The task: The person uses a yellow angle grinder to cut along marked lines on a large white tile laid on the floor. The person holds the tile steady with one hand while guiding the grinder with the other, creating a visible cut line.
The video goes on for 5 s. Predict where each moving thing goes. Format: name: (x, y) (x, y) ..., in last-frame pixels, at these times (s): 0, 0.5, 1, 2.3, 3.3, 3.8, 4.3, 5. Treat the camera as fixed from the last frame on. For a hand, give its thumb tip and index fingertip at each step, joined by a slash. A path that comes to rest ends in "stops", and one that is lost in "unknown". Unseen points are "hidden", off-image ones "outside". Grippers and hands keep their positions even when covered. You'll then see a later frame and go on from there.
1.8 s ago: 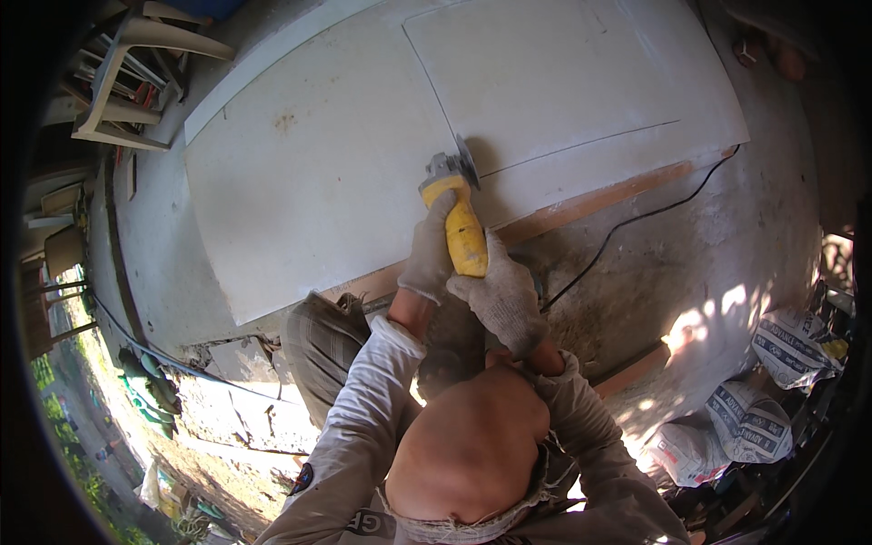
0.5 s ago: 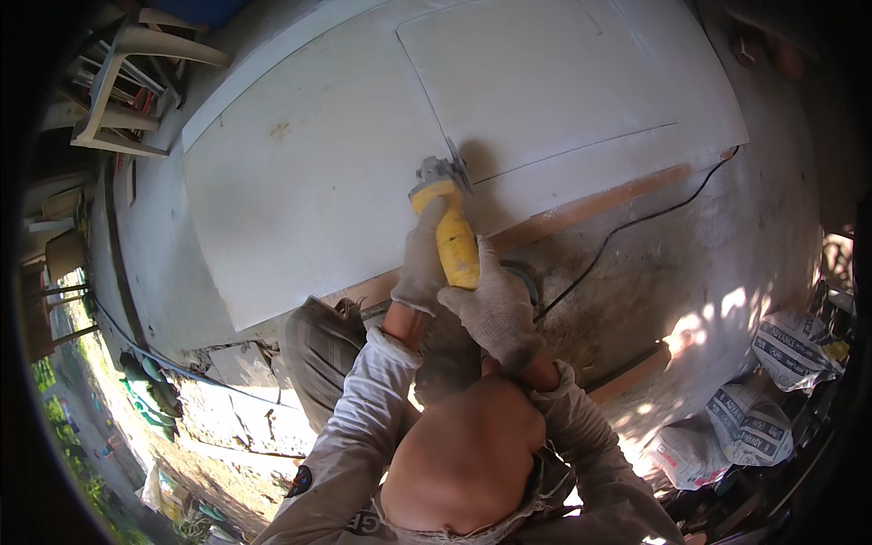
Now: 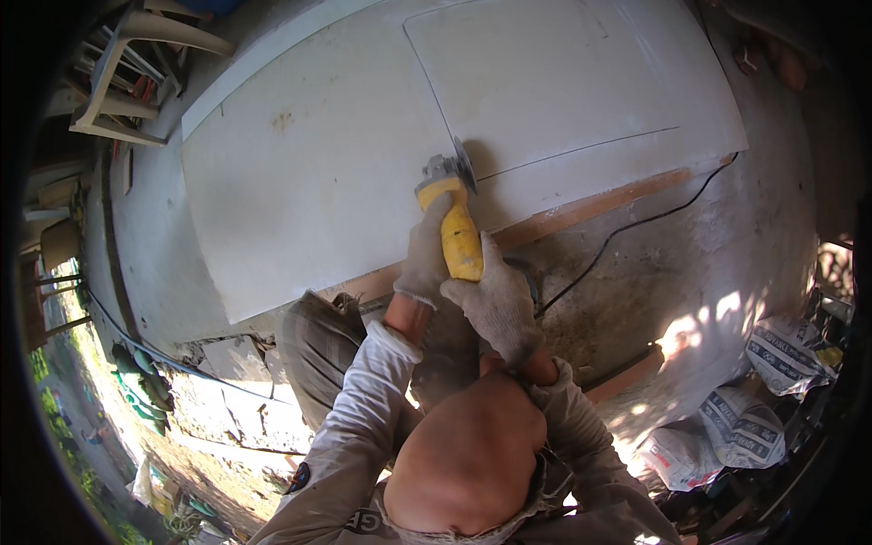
yellow angle grinder: (452, 218) (454, 218) (454, 216) (526, 187) (687, 316) (621, 307) (718, 228) (797, 235)
black power cord: (627, 226) (627, 226) (627, 226) (627, 226) (627, 226) (627, 226) (771, 314) (787, 303)
left hand: (443, 195)/(463, 208) (443, 194)/(461, 207) (445, 193)/(462, 206) (534, 178)/(543, 163) (734, 329)/(710, 301) (745, 270)/(707, 256) (731, 163)/(711, 187) (804, 195)/(794, 212)
right hand: (447, 286)/(486, 240) (447, 284)/(490, 238) (448, 287)/(487, 243) (555, 297)/(593, 218) (693, 466)/(735, 329) (684, 426)/(681, 400) (764, 357)/(769, 336) (803, 328)/(800, 326)

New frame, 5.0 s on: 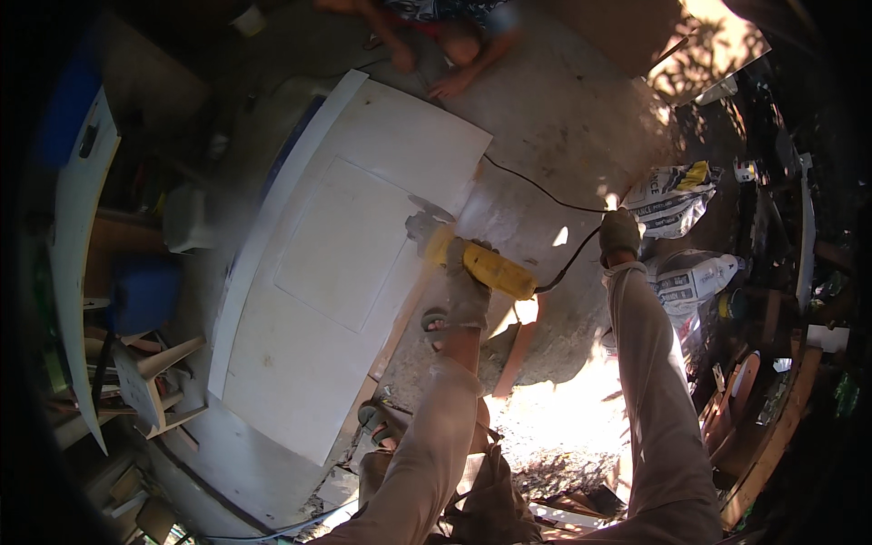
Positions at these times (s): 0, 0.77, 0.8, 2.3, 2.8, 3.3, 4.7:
yellow angle grinder: (470, 258) (395, 338) (381, 346) (240, 391) (321, 347) (333, 344) (333, 336)
black power cord: (589, 211) (545, 238) (527, 247) (267, 306) stops
left hand: (454, 240)/(467, 241) (385, 316)/(399, 310) (367, 332)/(381, 325) (244, 384)/(243, 377) (324, 343)/(330, 339) (335, 336)/(344, 333) (336, 327)/(343, 327)
right hand: (609, 219)/(609, 217) (552, 267)/(549, 254) (525, 282)/(521, 268) (276, 380)/(273, 371) (303, 366)/(312, 355) (316, 364)/(318, 360) (317, 356)/(322, 348)

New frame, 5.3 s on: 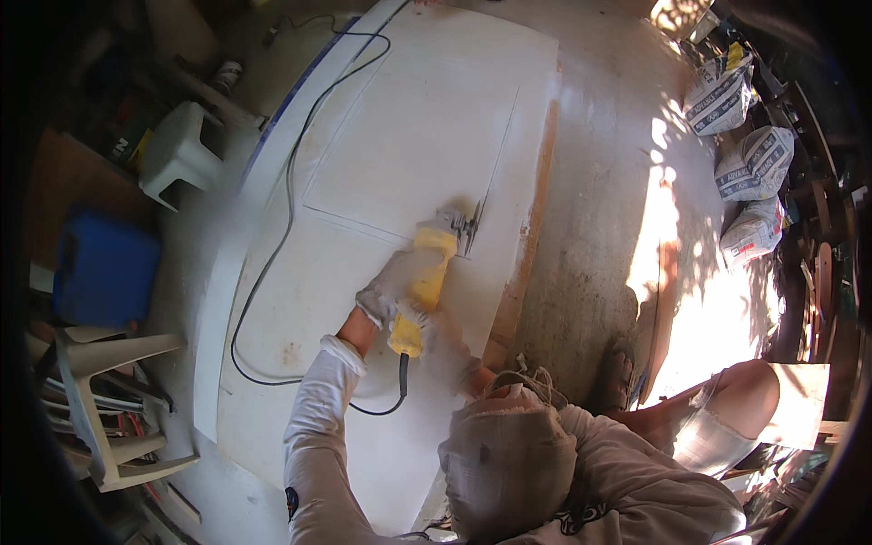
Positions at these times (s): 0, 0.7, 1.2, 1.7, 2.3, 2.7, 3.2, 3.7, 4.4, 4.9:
yellow angle grinder: (428, 275) (426, 280) (420, 280) (420, 281) (421, 280) (423, 281) (425, 281) (424, 281) (419, 277) (409, 281)
left hand: (436, 253)/(442, 260) (434, 256)/(441, 265) (429, 255)/(436, 263) (430, 255)/(436, 263) (429, 254)/(435, 262) (432, 256)/(437, 263) (433, 254)/(439, 263) (433, 255)/(437, 264) (424, 256)/(432, 262) (410, 262)/(424, 260)
right hand: (403, 299)/(399, 299) (393, 303)/(404, 301) (388, 303)/(404, 304) (389, 303)/(402, 304) (391, 300)/(404, 303) (393, 299)/(404, 300) (395, 301)/(406, 303) (394, 299)/(406, 301) (387, 303)/(408, 297) (383, 321)/(402, 303)

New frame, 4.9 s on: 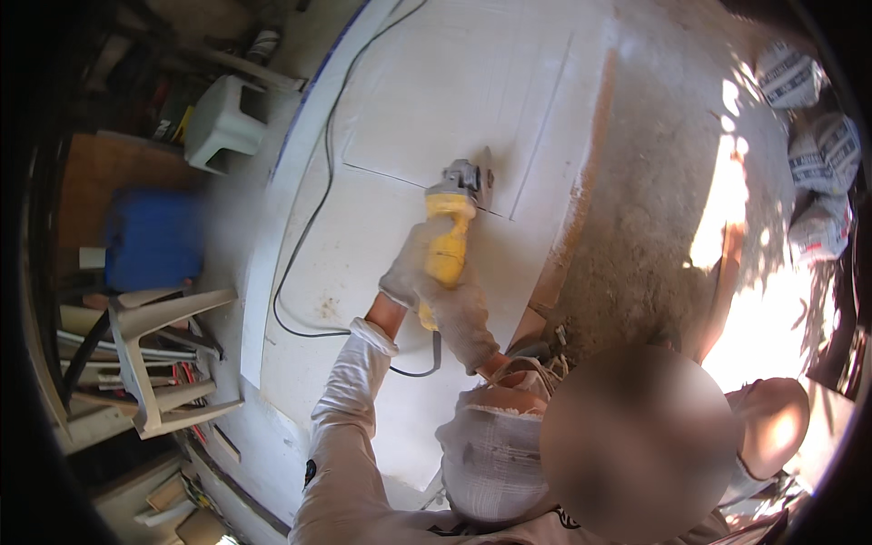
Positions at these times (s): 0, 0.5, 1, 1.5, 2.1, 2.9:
yellow angle grinder: (447, 241) (432, 250) (417, 248) (432, 231) (443, 102) (436, 154)
left hand: (446, 222)/(464, 219) (426, 233)/(442, 228) (408, 233)/(427, 229) (426, 215)/(441, 214) (443, 92)/(462, 83) (436, 145)/(443, 141)
right hand: (417, 282)/(441, 263) (419, 302)/(435, 271) (425, 299)/(430, 267) (439, 294)/(439, 250) (511, 175)/(499, 112) (471, 207)/(464, 172)

